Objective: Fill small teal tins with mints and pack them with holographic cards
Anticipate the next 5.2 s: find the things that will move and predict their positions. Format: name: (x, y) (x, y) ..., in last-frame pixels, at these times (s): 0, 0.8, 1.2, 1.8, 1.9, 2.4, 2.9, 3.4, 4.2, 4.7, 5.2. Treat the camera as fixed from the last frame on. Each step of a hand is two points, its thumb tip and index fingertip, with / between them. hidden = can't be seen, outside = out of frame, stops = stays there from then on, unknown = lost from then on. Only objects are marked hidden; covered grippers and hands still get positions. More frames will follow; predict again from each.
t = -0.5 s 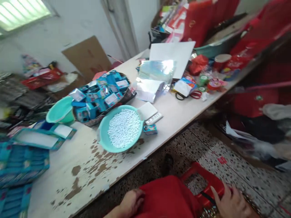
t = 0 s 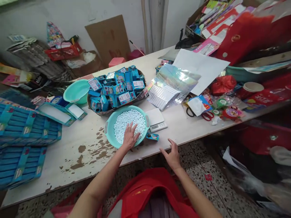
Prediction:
small teal tin: (152, 137) (152, 137) (152, 137) (152, 137) (152, 137) (153, 130) (120, 132) (119, 130) (116, 130) (117, 129) (123, 123)
teal basin of white mints: (127, 127) (116, 134) stops
handful of white mints: hidden hidden hidden hidden hidden (113, 132) (105, 129) (105, 127) (103, 128) hidden hidden
left hand: (137, 133)/(136, 126) (124, 136)/(126, 133) (130, 135)/(130, 129) (124, 133)/(124, 134) (123, 132)/(123, 133) (110, 125)/(113, 127) (100, 119)/(104, 122) (99, 117)/(104, 122) (99, 117)/(102, 120) (94, 115)/(100, 116) (122, 120)/(121, 118)
right hand: (162, 148)/(168, 140) (135, 133)/(138, 132) (155, 132)/(162, 125) (155, 116)/(156, 117) (156, 119)/(158, 118) (147, 130)/(153, 126) (116, 133)/(118, 129) (115, 133)/(116, 128) (113, 132)/(112, 128) (112, 131)/(112, 126) (118, 125)/(120, 119)

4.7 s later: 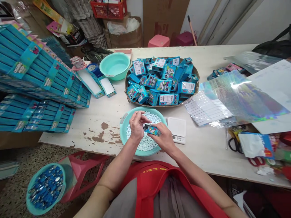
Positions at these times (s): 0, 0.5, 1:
small teal tin: (151, 130) (163, 129) (157, 130)
left hand: (142, 111)/(145, 113) (154, 118)/(153, 116) (145, 127)/(144, 127)
right hand: (149, 132)/(149, 126) (160, 131)/(163, 124) (154, 132)/(156, 127)

